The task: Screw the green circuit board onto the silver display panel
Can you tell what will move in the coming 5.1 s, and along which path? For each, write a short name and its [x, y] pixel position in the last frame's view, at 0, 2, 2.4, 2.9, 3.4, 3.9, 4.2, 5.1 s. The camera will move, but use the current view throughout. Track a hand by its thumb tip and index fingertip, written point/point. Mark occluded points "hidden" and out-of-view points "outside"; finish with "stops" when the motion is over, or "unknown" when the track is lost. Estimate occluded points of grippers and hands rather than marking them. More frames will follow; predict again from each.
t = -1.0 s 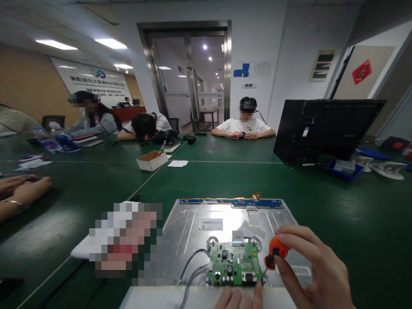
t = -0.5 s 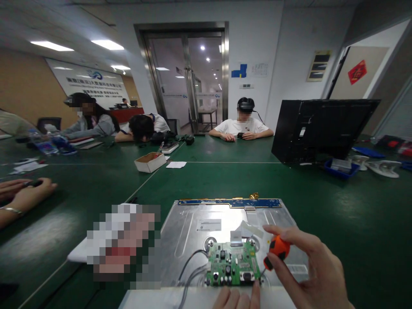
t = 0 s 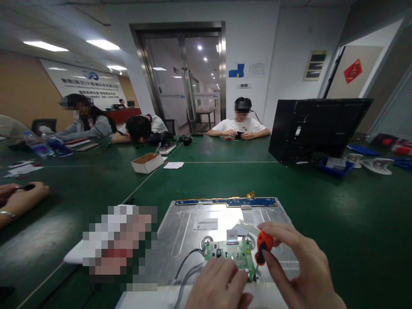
right hand: [272, 251]/[264, 234] [267, 252]/[261, 233] [267, 249]/[262, 236] [271, 251]/[261, 231] [272, 253]/[262, 232] [271, 252]/[259, 235] [269, 251]/[258, 236] [269, 253]/[254, 234]

